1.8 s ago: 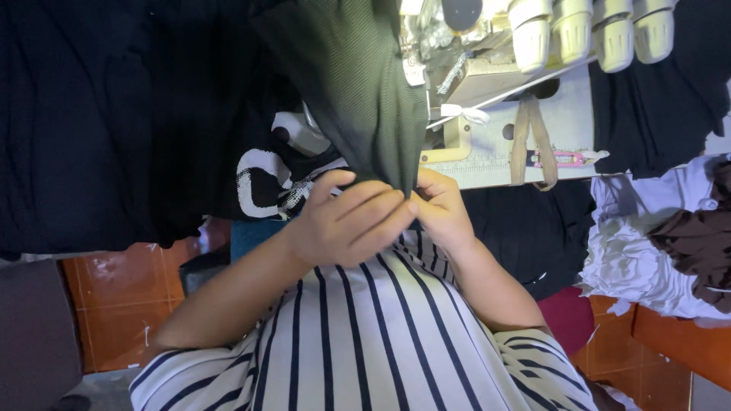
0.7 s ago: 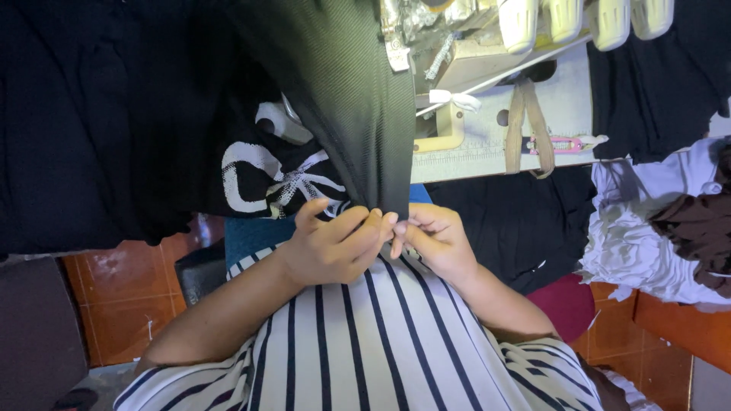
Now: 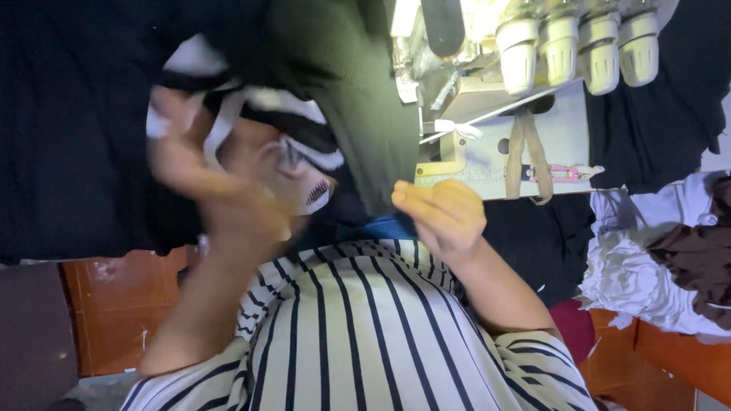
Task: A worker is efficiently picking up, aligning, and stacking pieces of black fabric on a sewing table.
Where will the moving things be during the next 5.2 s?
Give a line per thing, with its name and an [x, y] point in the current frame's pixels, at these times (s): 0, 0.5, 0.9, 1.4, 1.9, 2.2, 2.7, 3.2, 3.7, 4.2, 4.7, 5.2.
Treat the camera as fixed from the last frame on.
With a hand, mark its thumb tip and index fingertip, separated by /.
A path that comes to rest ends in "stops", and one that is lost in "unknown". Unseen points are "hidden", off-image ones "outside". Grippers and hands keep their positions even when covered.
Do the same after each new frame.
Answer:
black shirt with white bow print: [303, 97] [273, 89] [252, 131] [300, 189] [370, 230] [568, 256] [531, 247] stops
black shirt with white bow print: [80, 137] [80, 137] [80, 137] [80, 137] [80, 137] [80, 137] [80, 137] [15, 138] outside [206, 158] [313, 190] [309, 268]
left hand: [315, 175]/[274, 129] [344, 127]/[385, 103] [356, 198]/[358, 184] [306, 211]/[316, 204] [467, 274]/[460, 280] [582, 246]/[597, 225] [332, 242]/[337, 236] outside unknown
right hand: [402, 204]/[394, 199] [407, 134]/[411, 114] [376, 179]/[375, 155] [353, 287]/[334, 291] [505, 286]/[503, 296] [681, 361]/[693, 373] [537, 298]/[541, 297] [466, 302]/[472, 297] [233, 166]/[223, 75] [480, 181]/[460, 146] [362, 218]/[359, 191] [479, 291]/[468, 285]

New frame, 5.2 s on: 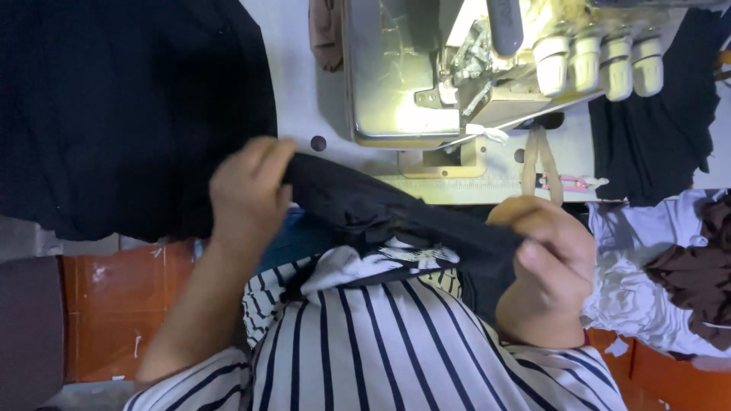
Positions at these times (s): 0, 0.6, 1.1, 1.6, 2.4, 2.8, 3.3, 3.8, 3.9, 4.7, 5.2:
black shirt with white bow print: [383, 223] [333, 141] [360, 137] [383, 155] [356, 137] [356, 137] [293, 133] [275, 135] [274, 136] [294, 128] [296, 130]
small black sleeve piece: hidden [662, 123] [662, 123] [650, 100] [557, 231] [507, 198] [413, 156] [393, 145] [392, 145] [415, 160] [418, 154]
left hand: [279, 175]/[292, 143] outside outside [362, 103]/[353, 94] [550, 206]/[555, 194] [513, 202]/[516, 188] [423, 82]/[419, 53] [393, 68]/[388, 34] [395, 67]/[390, 34] [446, 175]/[445, 109] [439, 169]/[451, 106]
right hand: [522, 254]/[509, 253] [466, 249]/[466, 250] [474, 233]/[470, 236] [679, 125]/[701, 111] [511, 270]/[516, 261] [507, 228]/[525, 241] [419, 183]/[414, 177] [406, 174]/[437, 192] [406, 173]/[437, 192] [449, 223]/[451, 234] [450, 205]/[452, 216]

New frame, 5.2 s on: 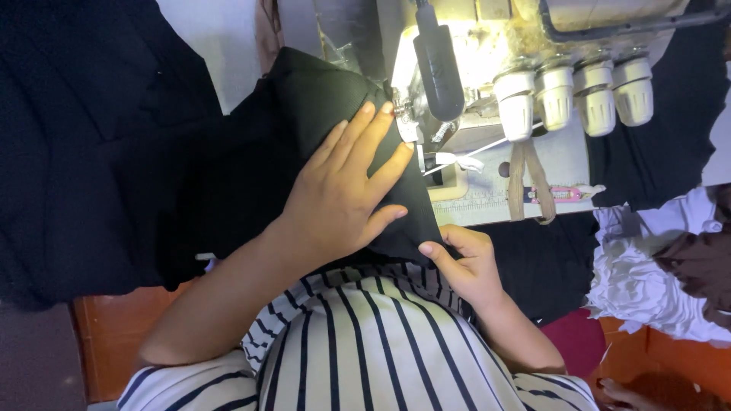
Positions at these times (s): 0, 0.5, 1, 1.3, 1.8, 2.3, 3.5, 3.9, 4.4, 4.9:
black shirt with white bow print: [251, 177] [246, 172] [262, 185] [236, 141] [249, 159] [260, 160] [269, 143] [249, 170] [245, 148] [250, 146]
small black sleeve piece: [383, 194] [386, 192] [367, 179] [365, 175] [370, 198] [373, 180] [365, 152] [349, 164] [357, 144] [352, 139]
left hand: [405, 213]/[407, 151] [397, 205]/[422, 148] [184, 174]/[183, 163] [308, 227]/[322, 186] [320, 206]/[327, 204] [379, 264]/[364, 289] [262, 210]/[244, 183] [171, 154]/[151, 126] [346, 185]/[343, 186] [362, 191]/[364, 199]
right hand: [424, 245]/[428, 254] [421, 240]/[428, 250] [398, 251]/[398, 248] [380, 261]/[376, 249] [395, 256]/[389, 255] [395, 259]/[390, 265] [406, 248]/[426, 261] [376, 264]/[379, 269] [394, 207]/[398, 201] [404, 189]/[419, 160]

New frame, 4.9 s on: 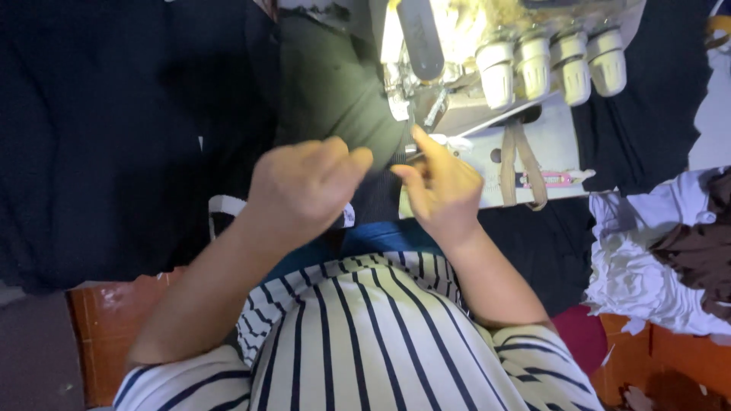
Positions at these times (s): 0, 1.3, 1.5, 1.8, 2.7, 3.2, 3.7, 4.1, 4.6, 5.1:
black shirt with white bow print: [251, 126] [270, 147] [254, 139] [263, 153] [288, 162] [286, 152] [270, 120] [268, 132] [251, 145] [278, 175]
small black sleeve piece: [348, 114] [355, 124] [349, 135] [353, 135] [362, 161] [364, 155] [364, 128] [345, 86] hidden hidden
left hand: [356, 158]/[359, 168] [270, 205]/[251, 185] [295, 232]/[308, 204] [352, 201]/[377, 202] [371, 247]/[382, 249] [372, 263]/[389, 261] [353, 209]/[299, 187] [358, 155]/[385, 140] [368, 201]/[371, 189] [310, 235]/[295, 219]
right hand: [398, 167]/[412, 139] [397, 214]/[396, 221] [365, 220]/[353, 215] [378, 216]/[372, 216] [387, 262]/[386, 272] [393, 252]/[389, 240] [400, 215]/[389, 211] [411, 156]/[401, 147] [381, 190]/[379, 171] [394, 195]/[381, 196]

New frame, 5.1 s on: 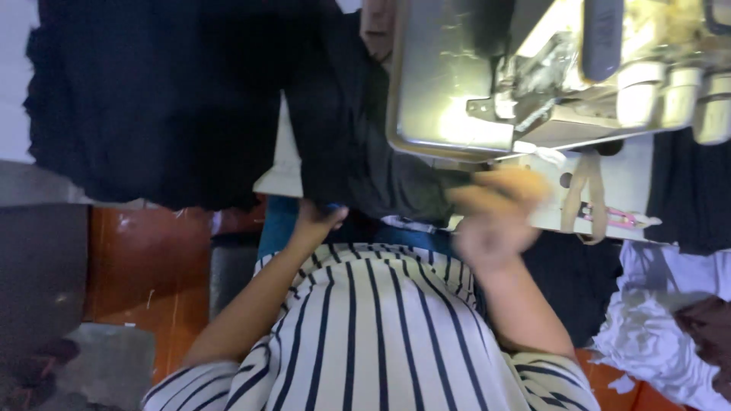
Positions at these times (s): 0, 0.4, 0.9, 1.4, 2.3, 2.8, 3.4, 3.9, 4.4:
black shirt with white bow print: [343, 143] [344, 169] [450, 277] [412, 160] [408, 150] [415, 148] [403, 143] [403, 143] [377, 141]
small black sleeve piece: hidden hidden hidden outside outside outside [638, 293] [545, 236] [497, 137]
left hand: [347, 210]/[335, 192] [311, 318]/[321, 314] [282, 208]/[294, 198] [462, 25]/[447, 36] [336, 136]/[332, 132] [380, 182]/[387, 175] [528, 247]/[545, 266] [468, 239]/[480, 232] [472, 99]/[488, 50]
right hand: [470, 187]/[457, 185] [307, 232]/[299, 221] [644, 376]/[618, 370] [471, 261]/[479, 271] outside [716, 160]/[707, 169] [644, 307]/[637, 316] [475, 288]/[525, 219] [452, 203]/[461, 177]

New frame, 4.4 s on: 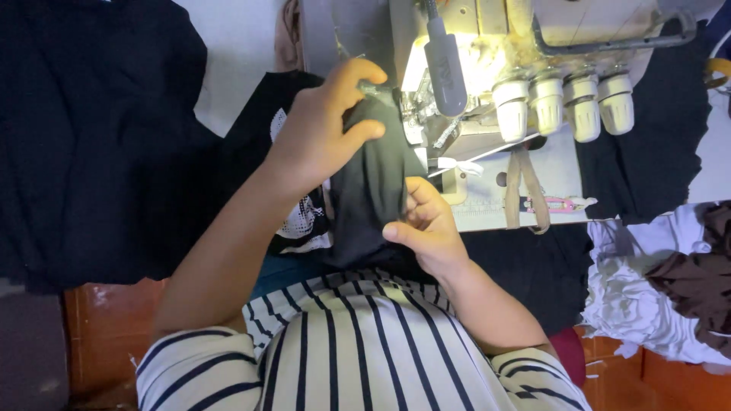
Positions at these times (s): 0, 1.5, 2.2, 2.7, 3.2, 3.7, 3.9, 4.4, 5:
black shirt with white bow print: [297, 188] [295, 164] [309, 179] [258, 162] [281, 152] [288, 147] [289, 145] [284, 149] [243, 183]
small black sleeve piece: [371, 183] [389, 162] [382, 172] [364, 203] [369, 212] [377, 187] [376, 159] [365, 132] [363, 154]
left hand: [378, 132]/[379, 88] [401, 187]/[400, 154] [328, 146]/[312, 105] [144, 162]/[143, 167] [354, 209]/[364, 211] [390, 260]/[392, 266] [387, 233]/[389, 254] [402, 191]/[406, 206] [138, 170]/[126, 167]
right hand: [386, 229]/[391, 202] [414, 233]/[432, 251] [420, 232]/[430, 247] [381, 265]/[376, 257] [387, 269]/[380, 266] [396, 275]/[397, 275] [402, 247]/[404, 254] [412, 211]/[412, 227] [388, 262]/[383, 263]

